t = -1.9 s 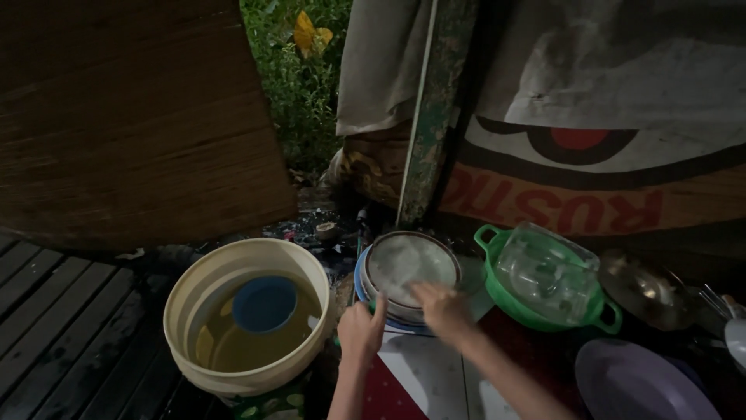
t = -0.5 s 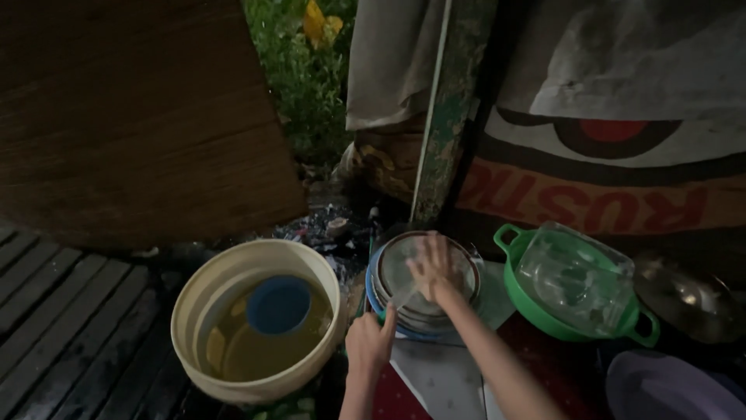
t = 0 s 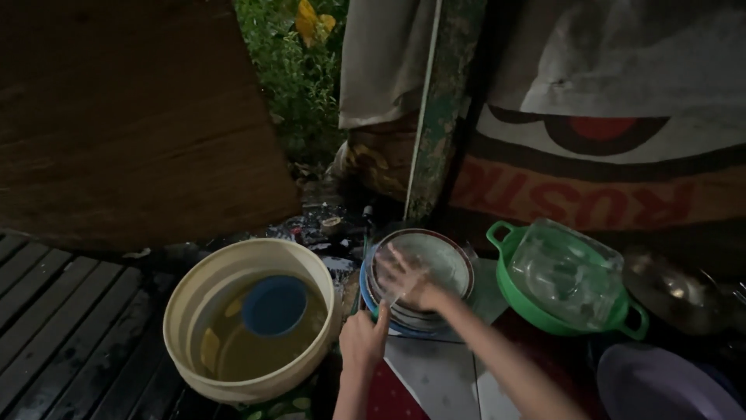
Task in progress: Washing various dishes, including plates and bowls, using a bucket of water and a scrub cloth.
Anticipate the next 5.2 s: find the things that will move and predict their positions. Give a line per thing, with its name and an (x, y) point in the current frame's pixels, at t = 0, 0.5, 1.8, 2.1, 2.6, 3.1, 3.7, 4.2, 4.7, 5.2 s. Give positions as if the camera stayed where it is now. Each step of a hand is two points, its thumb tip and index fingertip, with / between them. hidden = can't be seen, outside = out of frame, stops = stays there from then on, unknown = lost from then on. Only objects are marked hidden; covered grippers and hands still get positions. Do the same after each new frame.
green water hose: (373, 315) (377, 315) (358, 339) (358, 338) (355, 337) (352, 333) stops
clear glass plate: (422, 271) (422, 271) (445, 276) (447, 281) (451, 280) (466, 250) (441, 269) (449, 262) (441, 263) (437, 266)
left hand: (387, 302)/(371, 336) (389, 302)/(373, 335) (411, 293)/(395, 326) (417, 299)/(399, 328) (413, 297)/(395, 327) (412, 299)/(401, 322) (422, 313)/(398, 335) (424, 310)/(400, 334) (416, 306)/(393, 332) (406, 290)/(391, 318)
right hand: (400, 280)/(383, 259) (403, 265)/(415, 243) (518, 260)/(501, 258) (511, 276)/(495, 271) (518, 276)/(499, 272) (506, 253)/(498, 252) (439, 310)/(436, 307) (436, 301)/(438, 298) (440, 310)/(442, 308) (456, 295)/(450, 290)

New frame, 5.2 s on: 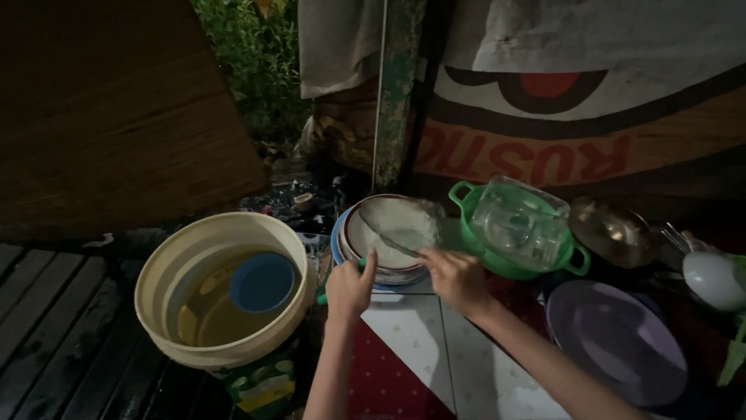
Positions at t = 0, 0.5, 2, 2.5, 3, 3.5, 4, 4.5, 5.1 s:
green water hose: (324, 299) (323, 299) (349, 272) (347, 277) (311, 310) (311, 308) (315, 306) (314, 304) (347, 263)
clear glass plate: (404, 229) (560, 251) (606, 343) (605, 329) stops
left hand: (377, 256)/(366, 285) (372, 269)/(358, 280) (364, 260)/(347, 292) (357, 274)/(353, 273) (358, 262)/(343, 293) (359, 261)/(344, 291) (361, 259)/(345, 289) (360, 258)/(345, 287) (361, 251)/(347, 282)
right hand: (424, 256)/(418, 252) (574, 248)/(572, 248) (555, 374)/(598, 378) (381, 264)/(375, 261) (369, 264)/(366, 237) (373, 256)/(382, 241) (377, 246)/(386, 225) (393, 277)/(386, 263) (407, 244)/(401, 242)

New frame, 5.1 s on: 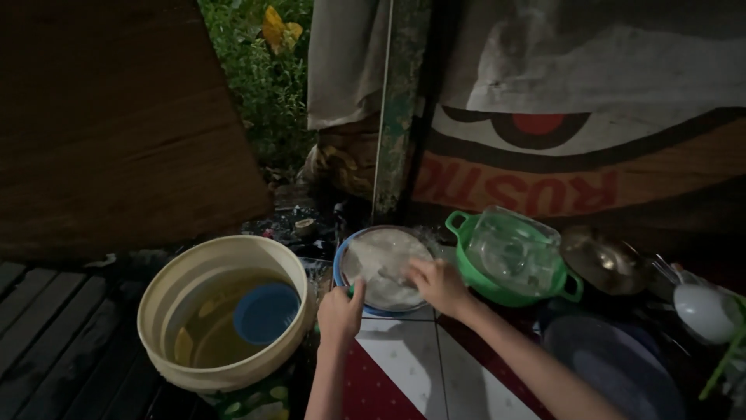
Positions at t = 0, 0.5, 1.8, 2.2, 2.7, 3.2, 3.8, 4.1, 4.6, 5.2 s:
green water hose: (349, 289) (331, 312) (333, 309) (336, 308) (330, 317) (329, 315) (333, 313) (335, 312) (332, 312) (328, 307)
white plate with red rim: (390, 266) (412, 241) (403, 244) (404, 245) (432, 251) (431, 250) (404, 246) (408, 248) (415, 252) (416, 248)
left hand: (362, 278)/(348, 309) (390, 269)/(380, 299) (394, 274)/(381, 300) (401, 276)/(385, 303) (389, 302)/(375, 304) (397, 289)/(374, 314) (403, 292)/(379, 318) (405, 290)/(380, 311) (399, 285)/(380, 309) (379, 264)/(373, 297)
right hand: (408, 272)/(402, 270) (439, 241)/(446, 242) (431, 253)/(441, 251) (431, 261)/(435, 257) (436, 290)/(437, 289) (437, 292)/(439, 287) (399, 280)/(397, 276) (404, 279)/(406, 279) (411, 285)/(416, 279) (448, 254)/(454, 252)

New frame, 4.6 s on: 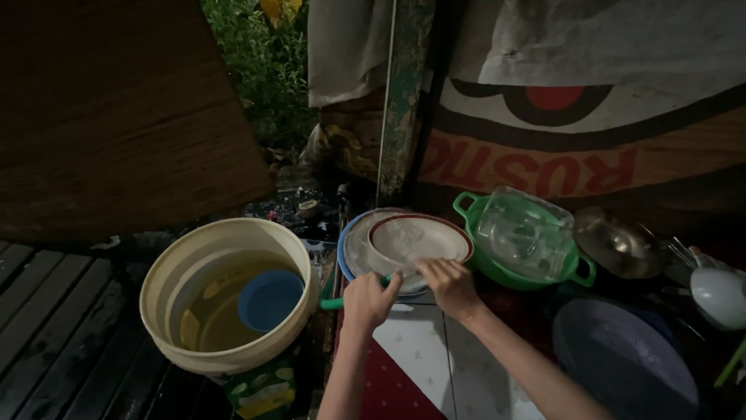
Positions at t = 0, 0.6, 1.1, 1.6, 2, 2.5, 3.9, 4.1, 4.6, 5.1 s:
green water hose: (333, 303) (329, 299) (333, 302) (330, 303) (330, 304) (331, 302) (329, 307) (330, 305) (328, 310) (324, 320)
white plate with red rim: (420, 241) (420, 238) (435, 241) (444, 247) (456, 247) (439, 239) (572, 336) (592, 352) (604, 346) (623, 351)
left hand: (403, 275)/(383, 301) (382, 254)/(375, 288) (395, 274)/(381, 296) (398, 280)/(379, 303) (397, 283)/(378, 304) (401, 280)/(379, 303) (393, 277)/(373, 304) (394, 276)/(372, 304) (386, 272)/(367, 302) (369, 275)/(357, 305)
right hand: (415, 276)/(421, 269) (455, 244)/(461, 242) (436, 273)/(436, 274) (446, 279)/(454, 285) (456, 281)/(460, 284) (439, 279)/(443, 279) (552, 344)/(550, 336) (556, 344)/(551, 359) (556, 350)/(551, 360) (423, 285)/(419, 291)

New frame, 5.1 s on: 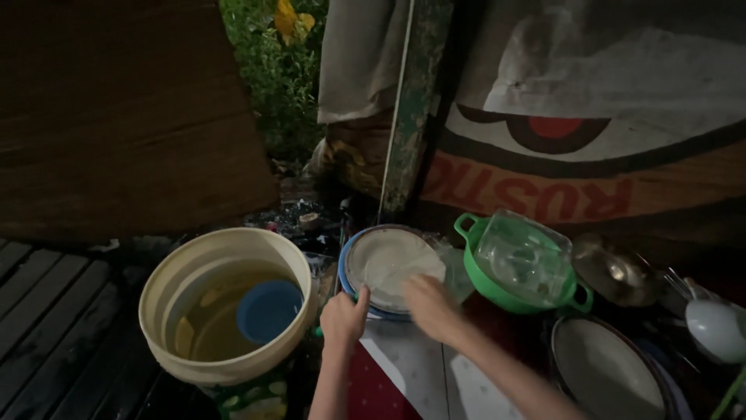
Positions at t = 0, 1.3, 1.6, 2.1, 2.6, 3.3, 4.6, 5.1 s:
green water hose: (319, 330) (351, 302) (353, 306) (348, 291) (335, 313) (330, 308) (329, 305) (326, 315)
clear glass plate: (394, 268) (394, 268) (400, 272) (398, 282) (408, 250) (392, 253) (397, 255) (410, 251)
left hand: (366, 286)/(352, 316) (362, 293)/(352, 323) (365, 295)/(352, 325) (360, 276)/(349, 309) (396, 272)/(386, 298) (383, 255)/(378, 280) (373, 257)/(370, 281) (379, 274)/(366, 301)
right hand: (418, 299)/(414, 305) (371, 290)/(373, 267) (417, 317)/(401, 300) (427, 285)/(421, 282) (456, 247)/(447, 251) (433, 251)/(424, 259) (433, 255)/(420, 262) (433, 273)/(422, 272)

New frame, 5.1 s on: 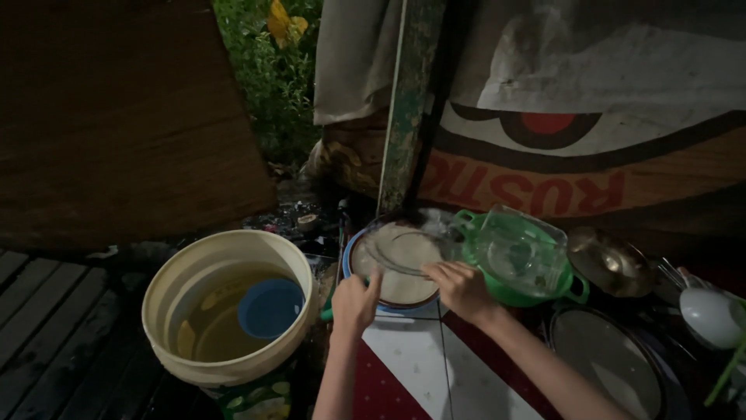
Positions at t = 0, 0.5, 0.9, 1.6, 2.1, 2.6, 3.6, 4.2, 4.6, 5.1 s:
clear glass plate: (410, 246) (416, 250) (417, 258) (419, 243) (425, 257) (451, 262) (412, 251) (411, 253) (427, 238) (458, 249)
left hand: (380, 272)/(367, 299) (392, 298)/(393, 290) (399, 276)/(380, 301) (384, 263)/(377, 290) (384, 276)/(377, 283) (373, 260)/(370, 283) (395, 277)/(380, 303) (402, 273)/(387, 303) (394, 269)/(382, 294) (390, 268)/(379, 290)
right hand: (433, 271)/(422, 270) (428, 286)/(425, 284) (425, 290)/(426, 290) (468, 242)/(455, 243) (483, 253)/(469, 253) (508, 252)/(495, 256) (424, 281)/(420, 278) (422, 282)/(424, 280) (448, 263)/(440, 260) (506, 242)/(495, 251)

